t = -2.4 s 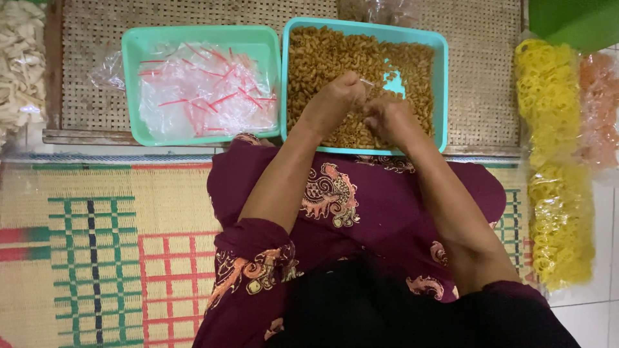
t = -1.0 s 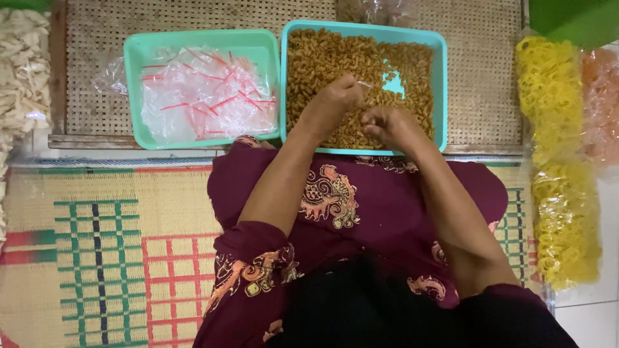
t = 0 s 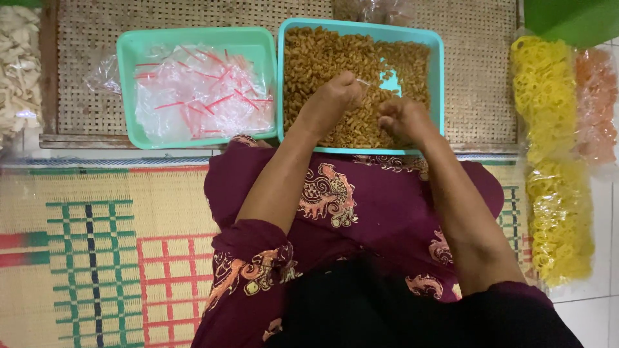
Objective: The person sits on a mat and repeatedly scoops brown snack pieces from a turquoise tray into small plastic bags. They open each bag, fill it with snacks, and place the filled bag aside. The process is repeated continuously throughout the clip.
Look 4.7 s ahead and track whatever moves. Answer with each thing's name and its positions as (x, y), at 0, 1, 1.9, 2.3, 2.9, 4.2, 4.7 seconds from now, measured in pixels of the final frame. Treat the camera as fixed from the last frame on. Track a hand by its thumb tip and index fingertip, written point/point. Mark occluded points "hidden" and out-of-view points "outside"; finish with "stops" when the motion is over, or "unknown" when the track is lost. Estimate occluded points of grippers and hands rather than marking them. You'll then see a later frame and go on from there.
left hand: (358, 91)/(342, 92) (346, 95)/(337, 99) (354, 102)/(354, 96) (352, 93)/(345, 99) (353, 93)/(351, 99) (352, 96)/(347, 103) (354, 93)/(341, 95)
right hand: (378, 122)/(379, 115) (397, 125)/(396, 125) (375, 93)/(372, 89) (389, 97)/(389, 88) (375, 130)/(375, 123) (372, 121)/(374, 119) (364, 82)/(362, 74)

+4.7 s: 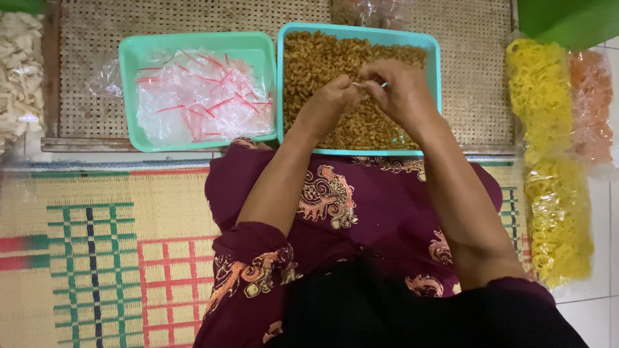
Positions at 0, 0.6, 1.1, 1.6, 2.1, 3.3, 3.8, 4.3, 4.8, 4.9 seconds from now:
left hand: (352, 95)/(340, 97) (353, 102)/(349, 107) (347, 94)/(345, 106) (351, 98)/(344, 102) (356, 91)/(351, 96) (349, 91)/(349, 104) (350, 101)/(350, 107) (352, 100)/(349, 106) (360, 94)/(351, 101) (361, 91)/(348, 101)
right hand: (362, 84)/(360, 77) (374, 140)/(378, 127) (381, 112)/(382, 109) (383, 88)/(384, 95) (371, 129)/(370, 127) (364, 114)/(368, 109) (376, 102)/(375, 97) (395, 114)/(398, 105) (371, 133)/(371, 126) (375, 128)/(371, 123)

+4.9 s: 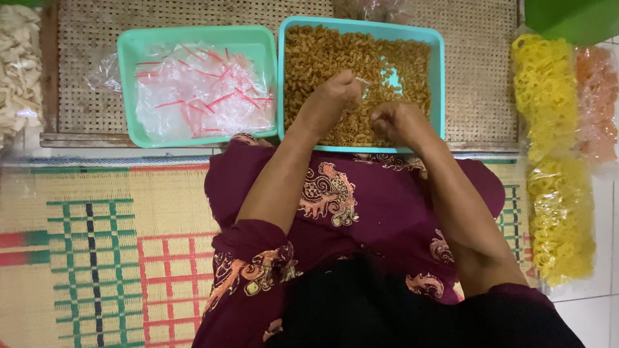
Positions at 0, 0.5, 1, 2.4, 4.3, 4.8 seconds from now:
small clear zip bag: (360, 90) (361, 89) (368, 98) (377, 94) outside hidden
left hand: (362, 87)/(350, 96) (349, 99)/(358, 94) (360, 90)/(364, 98) (373, 78)/(377, 79) (368, 124)/(367, 100) (367, 79)/(367, 99)
right hand: (377, 125)/(373, 119) (373, 80)/(369, 82) (373, 107)/(376, 101) (382, 87)/(382, 80) outside (443, 101)/(432, 97)

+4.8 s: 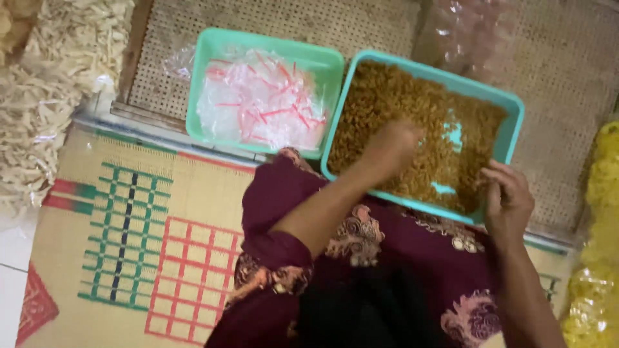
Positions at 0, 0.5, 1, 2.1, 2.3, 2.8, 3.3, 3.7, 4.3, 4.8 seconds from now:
small clear zip bag: hidden hidden hidden (399, 159) (404, 163) (406, 178) (411, 183) (410, 187) (412, 150) (406, 147)
left hand: (421, 135)/(415, 153) (298, 121)/(290, 102) (282, 127)/(285, 98) (391, 153)/(390, 150) (398, 161)/(395, 157) (394, 171)/(394, 165) (414, 178)/(423, 168) (410, 183)/(401, 183) (396, 146)/(408, 144) (391, 141)/(399, 144)
right hand: (497, 179)/(486, 172) (496, 181)/(488, 174) (494, 178)/(485, 172) (479, 185)/(474, 179) (465, 190)/(460, 183) (412, 195)/(412, 183) (416, 187)/(419, 184) (422, 188)/(429, 190) (428, 183)/(431, 163) (396, 183)/(393, 180)

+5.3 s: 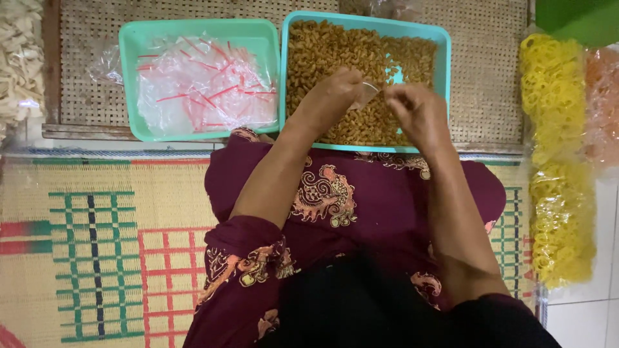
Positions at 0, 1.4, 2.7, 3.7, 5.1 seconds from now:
left hand: (353, 88)/(350, 96) (348, 87)/(353, 96) (348, 87)/(347, 97) (341, 81)/(342, 95) (376, 79)/(363, 94)
right hand: (387, 104)/(386, 96) (381, 86)/(378, 80) (378, 85)/(374, 78) (375, 120)/(373, 114) (377, 129)/(374, 132)

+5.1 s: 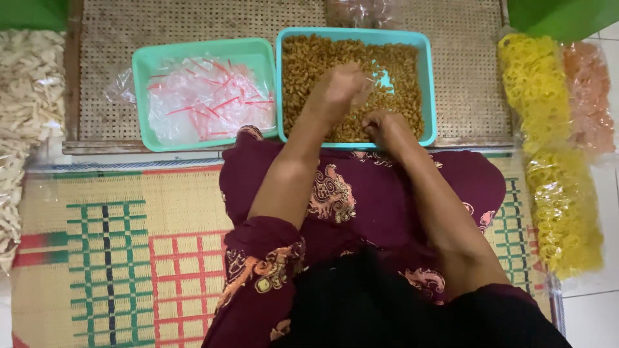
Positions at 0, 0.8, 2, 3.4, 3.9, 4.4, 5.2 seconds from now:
small clear zip bag: (362, 91) (357, 87) (363, 67) (352, 71) (350, 67) (350, 75) (344, 88)
left hand: (362, 77)/(352, 93) (354, 92)/(357, 89) (356, 67)/(356, 75) (342, 76)/(352, 72) (342, 76)/(342, 77) (332, 77)/(351, 70) (337, 82)/(334, 92)
right hand: (370, 128)/(367, 131) (383, 74)/(378, 62) (373, 68)/(371, 58) (370, 59)/(367, 54) (349, 49)/(344, 36) (367, 95)/(364, 94) (373, 120)/(374, 112)

